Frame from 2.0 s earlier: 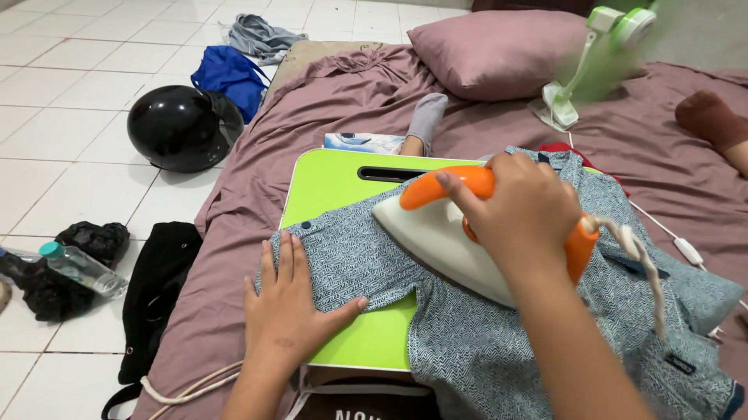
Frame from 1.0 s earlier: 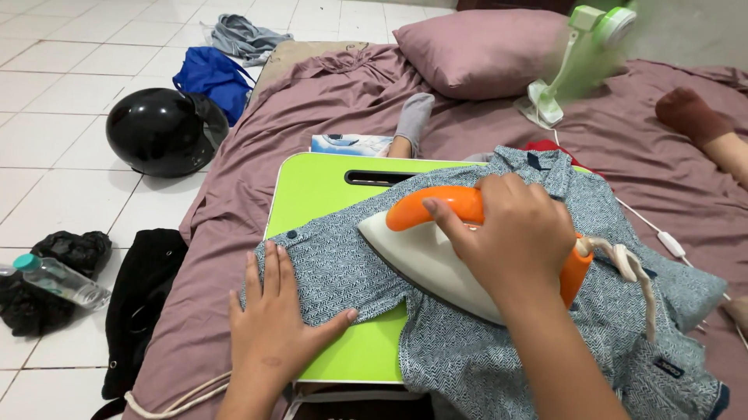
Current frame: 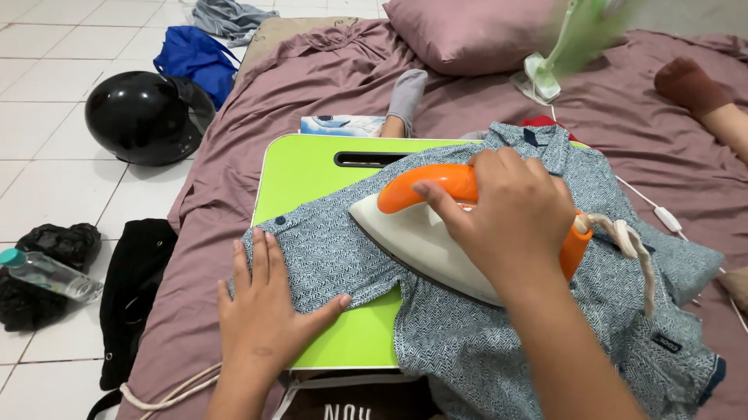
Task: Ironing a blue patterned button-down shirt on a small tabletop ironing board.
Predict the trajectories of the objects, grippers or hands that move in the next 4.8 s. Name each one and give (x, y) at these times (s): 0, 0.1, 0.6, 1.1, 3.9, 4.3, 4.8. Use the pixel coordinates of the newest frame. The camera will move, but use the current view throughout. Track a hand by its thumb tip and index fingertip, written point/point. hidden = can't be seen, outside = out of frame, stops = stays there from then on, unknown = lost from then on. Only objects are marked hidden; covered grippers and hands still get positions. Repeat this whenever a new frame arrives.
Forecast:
orange and white iron: (456, 236) (458, 237) (473, 237) (495, 239) (468, 235) (504, 227) hidden
blue patterned button-down shirt: (491, 310) (491, 310) (491, 310) (491, 310) (439, 294) (402, 286) (387, 251)
left hand: (347, 301)/(265, 231) (346, 300)/(265, 231) (340, 290)/(267, 216) (335, 296)/(269, 216) (301, 270)/(281, 231) (269, 263)/(228, 226) (249, 259)/(218, 223)
right hand: (418, 186)/(477, 181) (417, 199)/(481, 181) (487, 202)/(497, 174) (522, 197)/(541, 175) (499, 200)/(483, 166) (528, 186)/(523, 157) unknown

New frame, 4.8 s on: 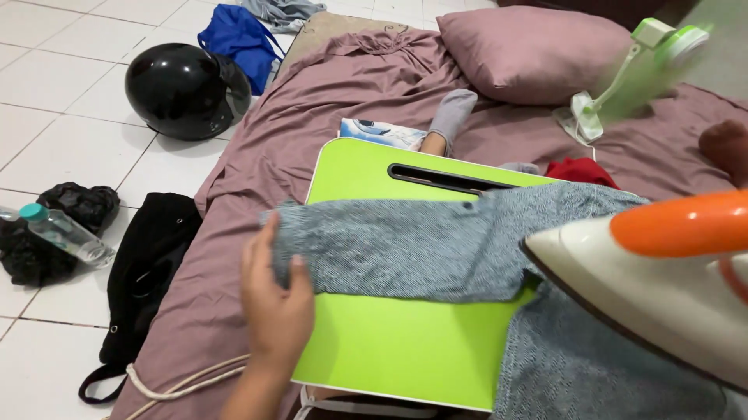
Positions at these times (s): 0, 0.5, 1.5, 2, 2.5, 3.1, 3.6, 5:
orange and white iron: hidden hidden (461, 249) (469, 237) (471, 249) (486, 259) (525, 254) (519, 276)
blue patterned button-down shirt: (561, 315) (564, 345) (566, 331) (568, 333) (568, 335) (576, 338) (570, 351) (590, 360)
left hand: (298, 258)/(274, 215) (309, 259)/(289, 216) (294, 257)/(278, 224) (291, 260)/(275, 223) stops

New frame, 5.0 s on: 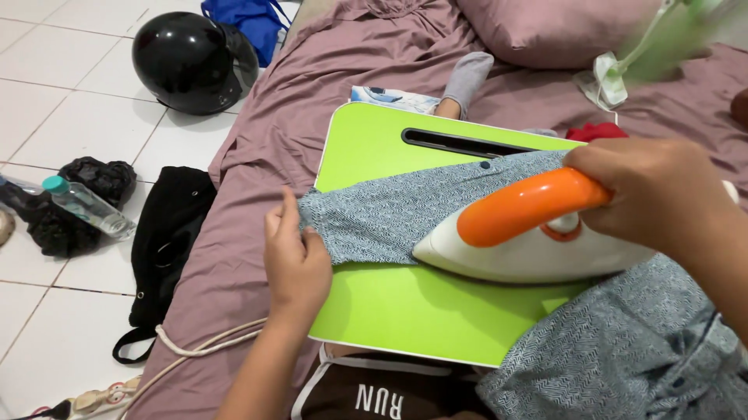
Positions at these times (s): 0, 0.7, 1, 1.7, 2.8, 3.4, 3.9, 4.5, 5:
orange and white iron: (540, 233) (470, 212) (471, 210) (476, 199) (486, 211) (484, 219) (484, 216) (556, 233) (554, 229)
blue patterned button-down shirt: (614, 309) (609, 306) (606, 307) (595, 311) (608, 316) (609, 314) (602, 319) (614, 318) (626, 321)
left hand: (308, 230)/(287, 186) (312, 229)/(292, 185) (314, 229)/(290, 187) (324, 234)/(281, 186) (314, 249)/(314, 200) stops
right hand: (578, 193)/(574, 170) (500, 173)/(504, 151) (503, 168)/(506, 146) (512, 160)/(513, 130) (522, 169)/(527, 148) (519, 180)/(524, 157) (519, 179)/(523, 156) (589, 193)/(595, 175) (608, 185)/(610, 162)

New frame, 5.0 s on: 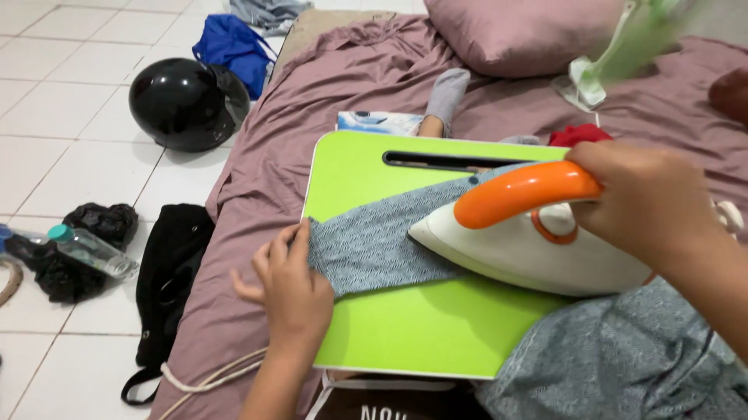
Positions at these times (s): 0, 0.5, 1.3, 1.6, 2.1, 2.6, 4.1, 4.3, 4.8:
orange and white iron: (535, 236) (562, 235) (603, 234) (585, 229) (568, 239) (555, 218) (559, 224) (559, 230) (560, 239)
blue patterned button-down shirt: (608, 321) (659, 303) (650, 333) stops
left hand: (309, 273)/(308, 226) (322, 263)/(279, 228) (341, 252)/(324, 208) (339, 254)/(324, 208) (340, 256)/(324, 209) (339, 254)/(321, 209) (352, 253)/(331, 208) (368, 256)/(332, 211) (367, 261)/(346, 211)

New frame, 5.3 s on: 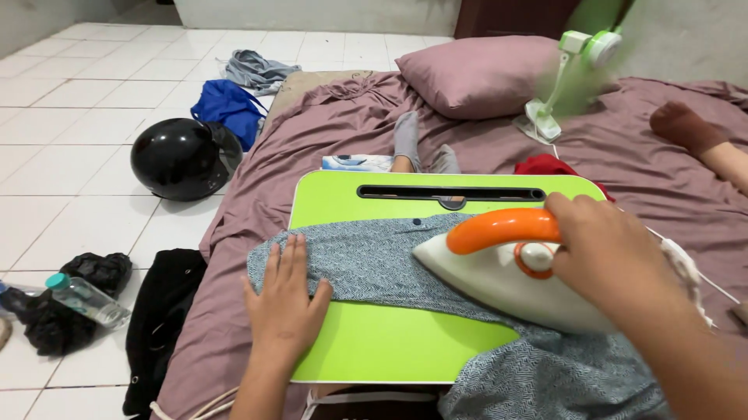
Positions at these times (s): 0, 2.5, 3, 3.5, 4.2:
orange and white iron: (526, 271) hidden hidden hidden (506, 251)
blue patterned button-down shirt: (561, 350) (490, 279) (457, 274) (440, 286) (419, 295)
left hand: (326, 284)/(296, 237) (422, 299)/(413, 235) (350, 297)/(324, 235) (412, 194)/(398, 165) (379, 176)/(364, 184)

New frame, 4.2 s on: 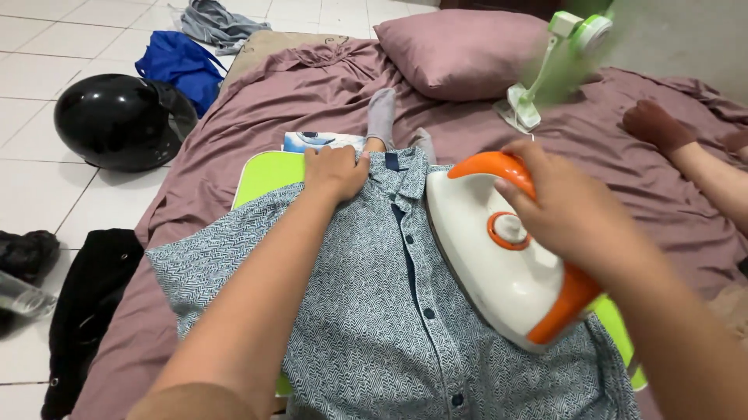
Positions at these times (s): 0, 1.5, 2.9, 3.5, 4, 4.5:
orange and white iron: (508, 247) (492, 234) (532, 265) (518, 249) (509, 246) (492, 239)
right hand: (491, 184)/(510, 153) (489, 170)/(494, 137) (535, 220)/(532, 171) (516, 194)/(517, 148) (510, 183)/(516, 145) (495, 168)/(509, 133)

